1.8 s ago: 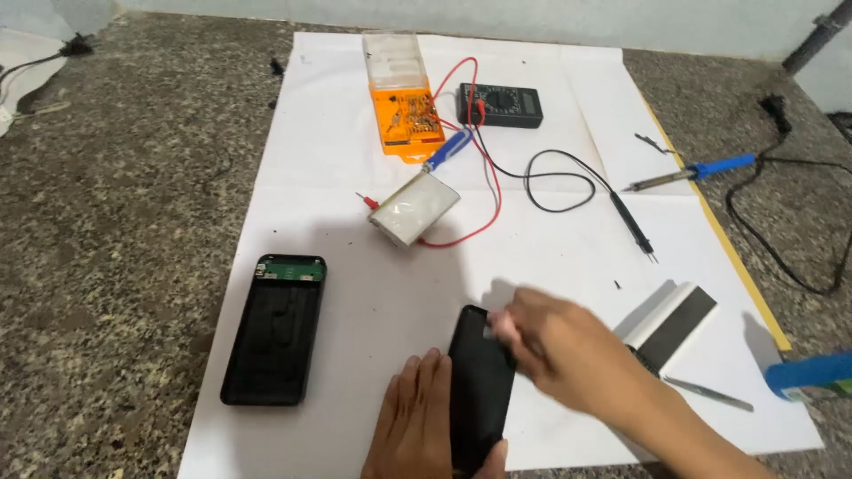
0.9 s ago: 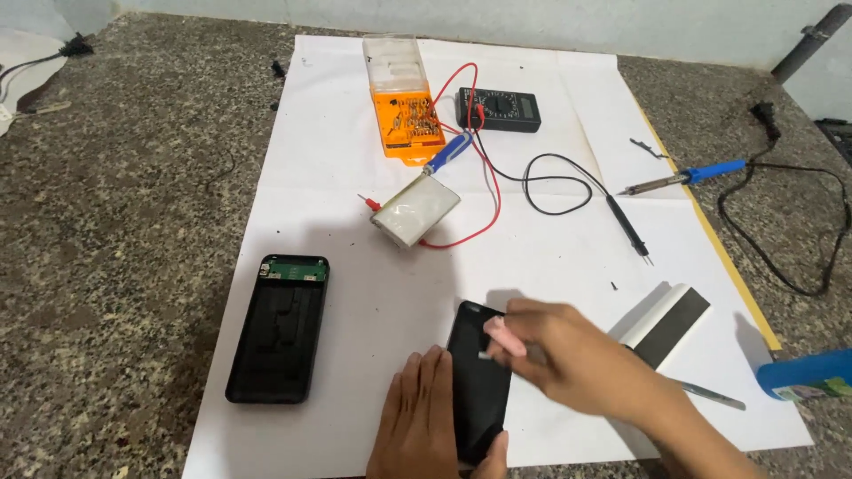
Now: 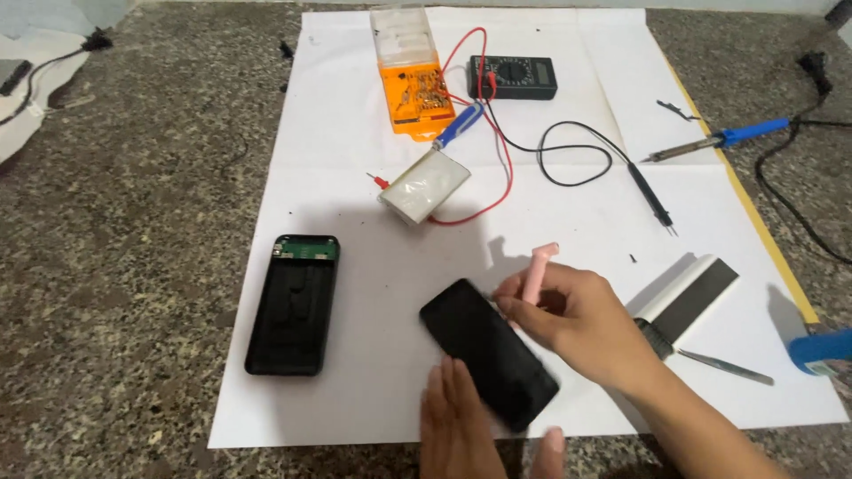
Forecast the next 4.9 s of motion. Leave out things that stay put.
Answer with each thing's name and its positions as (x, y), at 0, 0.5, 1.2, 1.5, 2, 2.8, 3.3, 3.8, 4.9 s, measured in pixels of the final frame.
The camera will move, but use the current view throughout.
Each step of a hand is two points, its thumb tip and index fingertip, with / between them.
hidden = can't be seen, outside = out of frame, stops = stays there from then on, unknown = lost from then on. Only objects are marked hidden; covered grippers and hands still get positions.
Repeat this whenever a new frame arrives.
black power bank cover: (489, 354) (505, 350) (500, 347) (499, 348) (498, 351) stops
pink cleaning tool: (535, 275) (549, 283) (526, 313) (523, 308) (514, 323) (503, 364) (506, 360) (504, 360) (512, 334)
left hand: (552, 420)/(457, 362) (496, 386)/(451, 313) (489, 383)/(454, 317) stops
right hand: (502, 301)/(497, 309) (517, 308)/(551, 327) (510, 325)/(534, 332) (507, 319)/(517, 326) (507, 331)/(506, 338) (496, 370)/(524, 382) (496, 367)/(513, 385) (493, 370)/(518, 385) (503, 341)/(505, 351)

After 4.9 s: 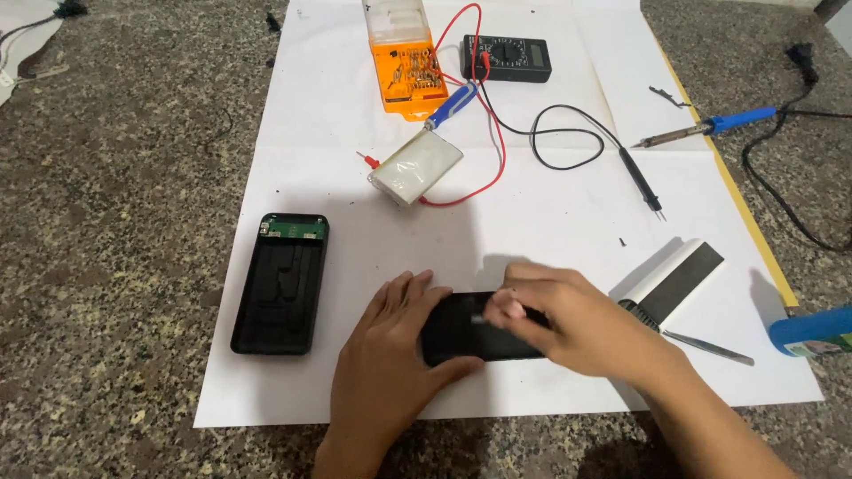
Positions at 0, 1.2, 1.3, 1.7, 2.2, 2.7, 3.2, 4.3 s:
pink cleaning tool: (505, 307) (520, 318) (519, 324) (514, 329) (511, 343) (499, 338) (503, 350) (531, 315)
left hand: (477, 360)/(449, 295) (477, 361)/(449, 292) (477, 363)/(449, 293) (478, 360)/(447, 293) (480, 360)/(448, 293) (483, 364)/(448, 290) (480, 368)/(446, 293) (487, 389)/(444, 293)
right hand: (496, 314)/(498, 325) (509, 323)/(526, 341) (510, 330)/(528, 351) (502, 325)/(529, 346) (523, 329)/(524, 344) (505, 317)/(492, 337) (493, 327)/(511, 355) (500, 323)/(532, 341)

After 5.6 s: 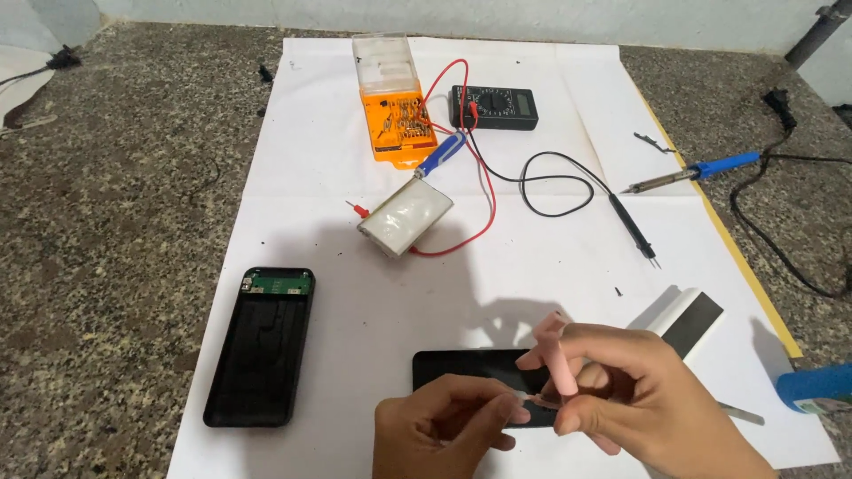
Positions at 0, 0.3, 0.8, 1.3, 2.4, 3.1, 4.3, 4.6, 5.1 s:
black power bank cover: (486, 373) (486, 373) (486, 373) (486, 373) (469, 406) (475, 396) (461, 402) (460, 410) (456, 404)
pink cleaning tool: (555, 359) (555, 364) (554, 373) (571, 340) (482, 391) (469, 366) (466, 379) (464, 397) (464, 415)
left hand: (513, 397)/(515, 402) (518, 402)/(520, 409) (521, 413)/(520, 417) (486, 392)/(472, 373) (482, 426)/(448, 350) (487, 420)/(442, 339) (493, 420)/(444, 342) (488, 430)/(448, 354) (479, 429)/(445, 347)
right hand: (542, 414)/(523, 368) (540, 416)/(541, 400) (539, 420)/(524, 385) (542, 368)/(583, 385) (472, 403)/(455, 394) (471, 367)/(451, 363) (461, 381)/(442, 384) (457, 394)/(461, 410) (456, 418)/(472, 428)

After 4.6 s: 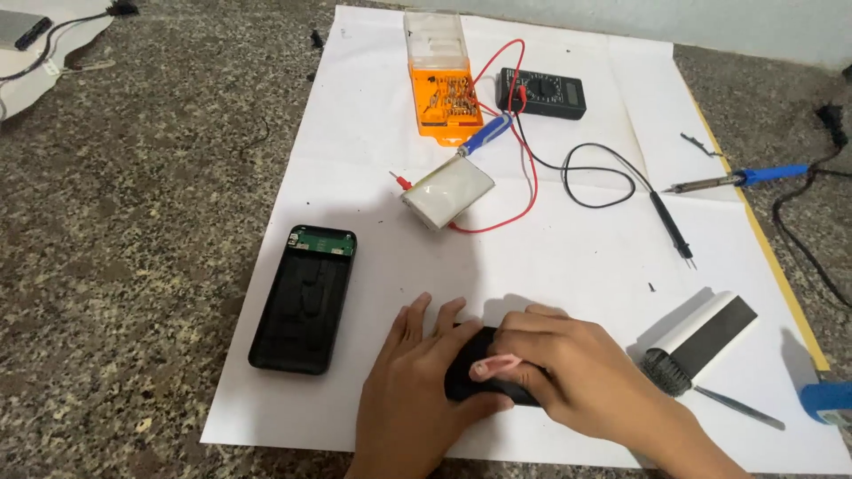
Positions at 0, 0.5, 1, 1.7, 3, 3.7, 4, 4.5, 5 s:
black power bank cover: (495, 374) (491, 367) (511, 394) (501, 388) (502, 385) (500, 389) (505, 392) (514, 373) (519, 360)
pink cleaning tool: (494, 366) (493, 382) (484, 372) (524, 411) (539, 405) (547, 417) (551, 424) (700, 304) (700, 329)
left hand: (507, 404)/(476, 327) (498, 402)/(473, 321) (475, 397)/(467, 322) (480, 400)/(466, 314) (476, 397)/(465, 313) (480, 399)/(463, 316) (480, 404)/(468, 316) (483, 395)/(459, 314) (477, 396)/(449, 321)
right hand: (489, 362)/(488, 379) (487, 383)/(499, 396) (473, 376)/(480, 388) (551, 373)/(513, 415) (563, 375)/(527, 397) (579, 387)/(543, 413) (570, 390)/(546, 416) (644, 326)/(647, 337) (641, 347)/(651, 358)

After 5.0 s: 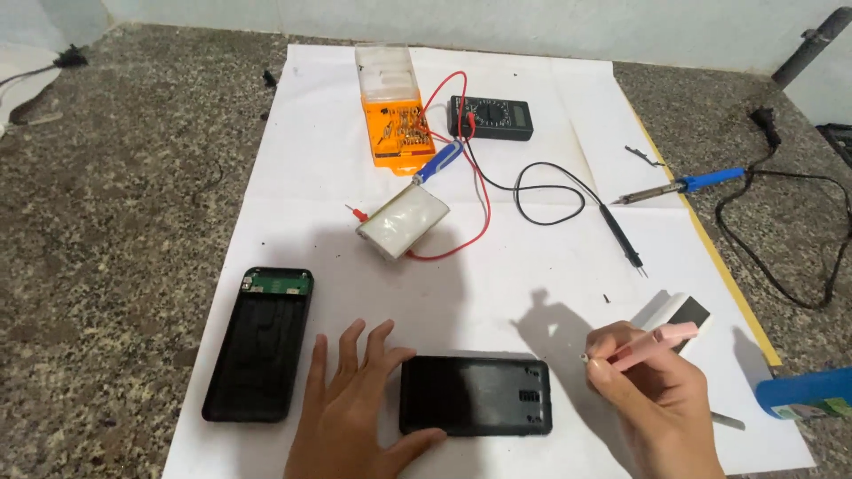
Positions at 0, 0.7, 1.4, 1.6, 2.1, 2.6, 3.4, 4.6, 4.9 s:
pink cleaning tool: (648, 346) (500, 334) (478, 337) (480, 332) (470, 349) (478, 343) (479, 354) (478, 360) (476, 372)
left hand: (444, 432)/(409, 358) (508, 438)/(444, 376) (509, 459)/(449, 374) stops
right hand: (596, 368)/(606, 379) (490, 356)/(502, 364) (484, 349)/(487, 351) (482, 355)/(485, 348) (481, 364)/(482, 363) (488, 361)/(487, 360) (492, 370)/(500, 372) (493, 370)/(488, 368) (488, 380)/(481, 382)

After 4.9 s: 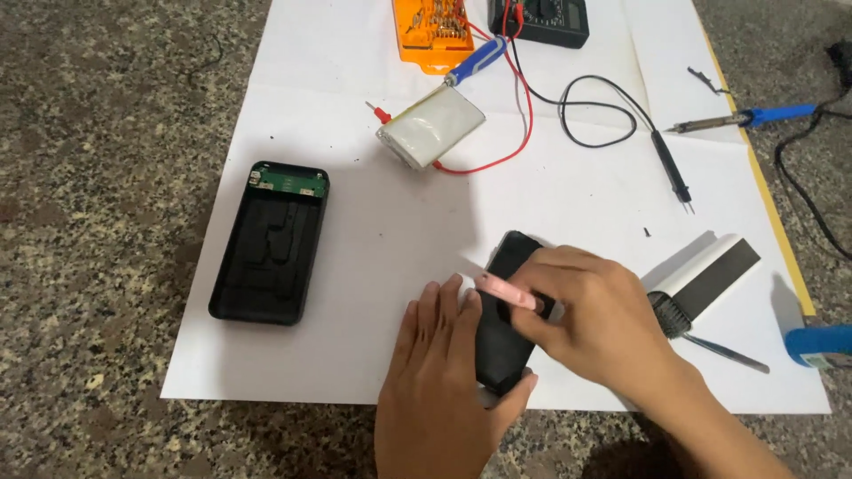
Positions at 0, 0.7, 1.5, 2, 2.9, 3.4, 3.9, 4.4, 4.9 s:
pink cleaning tool: (507, 293) (514, 278) (521, 274) (511, 306) (517, 270) (509, 285) (516, 266) (512, 293) (520, 276)
right hand: (519, 302)/(512, 303) (507, 282)/(516, 286) (535, 283)/(533, 283) (528, 316)/(523, 323) (514, 281)/(510, 280) (511, 293)/(501, 296) (525, 271)/(520, 280) (517, 308)/(517, 318) (521, 292)/(521, 299)

